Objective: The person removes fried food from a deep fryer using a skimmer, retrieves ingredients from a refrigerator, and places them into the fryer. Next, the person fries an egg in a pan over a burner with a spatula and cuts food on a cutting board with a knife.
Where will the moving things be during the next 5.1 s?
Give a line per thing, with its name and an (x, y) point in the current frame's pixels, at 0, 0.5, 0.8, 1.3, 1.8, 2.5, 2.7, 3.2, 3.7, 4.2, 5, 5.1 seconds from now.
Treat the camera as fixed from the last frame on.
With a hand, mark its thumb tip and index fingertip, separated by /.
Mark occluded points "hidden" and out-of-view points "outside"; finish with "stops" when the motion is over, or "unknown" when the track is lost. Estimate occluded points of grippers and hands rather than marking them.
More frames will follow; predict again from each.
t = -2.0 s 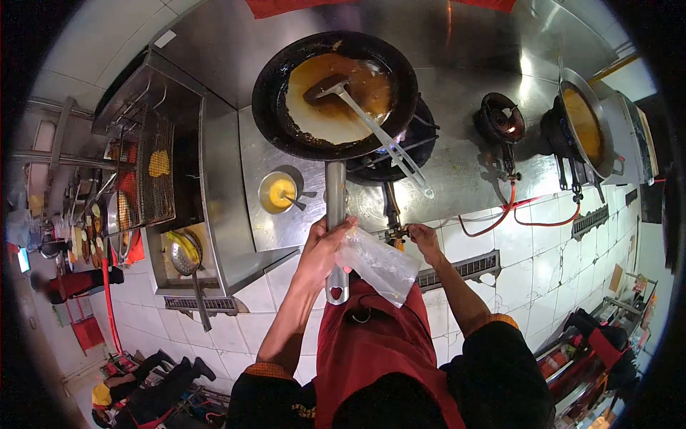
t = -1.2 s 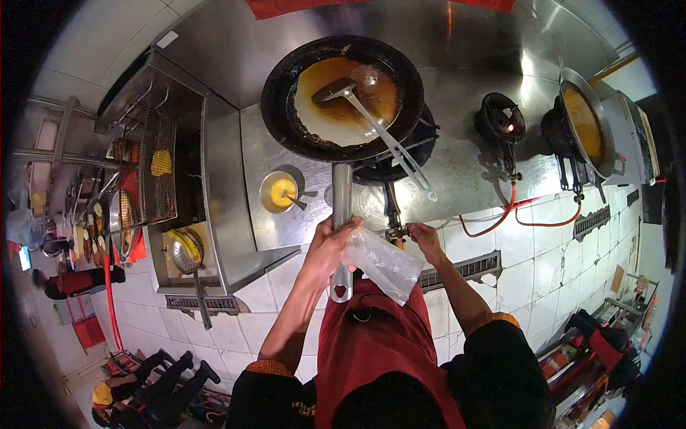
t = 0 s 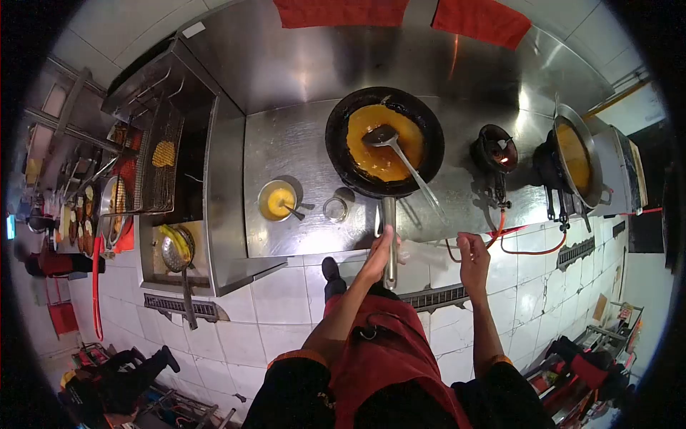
metal spatula: (408, 165) (359, 150) stops
clear plastic bag: (421, 255) (293, 240) (296, 241) (297, 226) (371, 220) (309, 248) (298, 259) (310, 299) (280, 318) (306, 403) hidden hidden
steel egg mug: (278, 199) (278, 199) (277, 203) (306, 169) (378, 158) (390, 142) (387, 139) (383, 133) (383, 141) (284, 207) (274, 212) (274, 212)
metal fork: (293, 211) (293, 211) (285, 203) (314, 173) (399, 169) (412, 153) (408, 153) hidden hidden hidden (257, 289) (257, 289)
left hand: (389, 228)/(399, 239) (274, 228)/(281, 238) (277, 222)/(282, 228) (283, 189)/(284, 202) (360, 178)/(360, 194) (318, 240)/(319, 248) (310, 250)/(310, 256) (302, 289)/(295, 285) (273, 314)/(276, 312) (304, 399)/(309, 401) outside outside
right hand: (461, 241)/(462, 236) (293, 229)/(290, 217) (287, 212)/(288, 206) (325, 177)/(340, 165) (403, 161)/(406, 175) (411, 147)/(415, 141) (408, 152)/(411, 143) (413, 163)/(414, 163) (405, 160)/(400, 153) (304, 224)/(300, 217) (251, 341)/(260, 341) (245, 341)/(253, 340)

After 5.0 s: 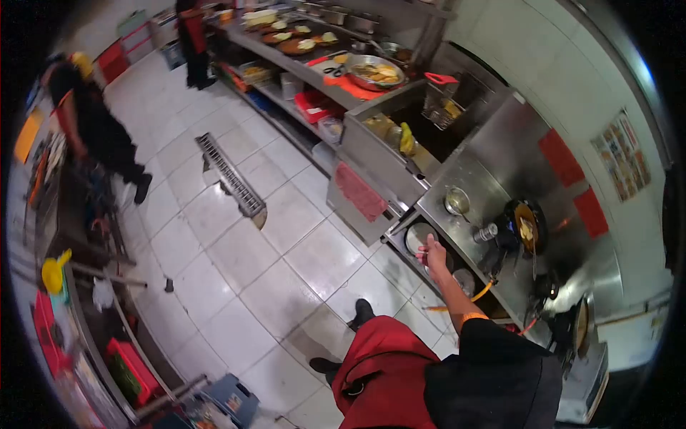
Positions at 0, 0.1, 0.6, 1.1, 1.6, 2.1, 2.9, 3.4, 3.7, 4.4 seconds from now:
long-handled metal skimmer: (406, 157) (406, 157) (403, 150) (380, 86) (389, 47) (391, 47) (457, 80) (441, 49) (393, 41) (391, 50)
fried green eggplant: (406, 139) (406, 139) (405, 139) (393, 84) (402, 47) (398, 55) stops
left hand: (219, 406)/(233, 403) (223, 382)/(237, 384) (238, 275)/(238, 287) (241, 141)/(240, 151) (245, 112)/(245, 118) (244, 111)/(244, 115) (256, 123)/(254, 127) (282, 98)/(275, 104) (311, 64)/(308, 65) (317, 61)/(317, 56)
right hand: (432, 234)/(424, 244) (434, 228)/(427, 237) (419, 148)/(402, 154) (375, 76)/(366, 80) (375, 41)/(372, 45) (368, 45)/(377, 45) (447, 80)/(454, 81) (424, 56)/(432, 53) (383, 53)/(391, 47) (329, 47)/(334, 51)

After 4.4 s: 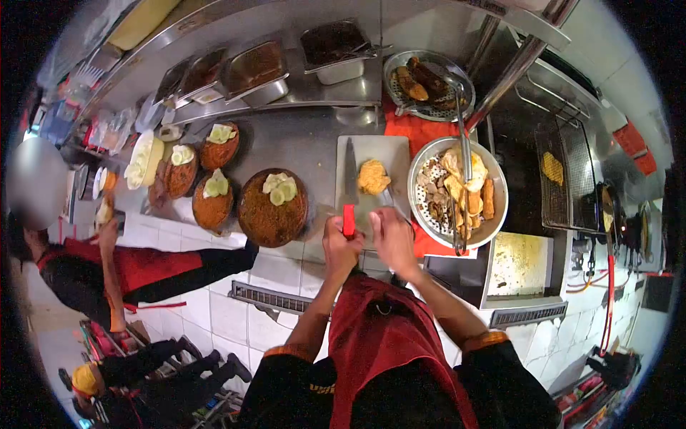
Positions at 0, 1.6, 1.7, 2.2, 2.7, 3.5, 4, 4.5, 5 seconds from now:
red-handled knife: (349, 197) (372, 232) (363, 201) (363, 195) hidden hidden (387, 214) (367, 203) (368, 202)
left hand: (358, 236)/(343, 221) (376, 205)/(382, 185) (395, 220)/(391, 214) (398, 215)/(386, 212) (368, 198)/(362, 169) (361, 201)/(347, 179) (355, 197)/(344, 181) (405, 219)/(396, 217) (396, 215)/(388, 215)
right hand: (373, 218)/(381, 212) (376, 257)/(381, 254) (365, 247)/(371, 243) (361, 241)/(368, 237) (398, 222)/(411, 211) (348, 202)/(354, 190) (382, 237)/(386, 234) (368, 250)/(374, 242) (371, 247)/(374, 242)

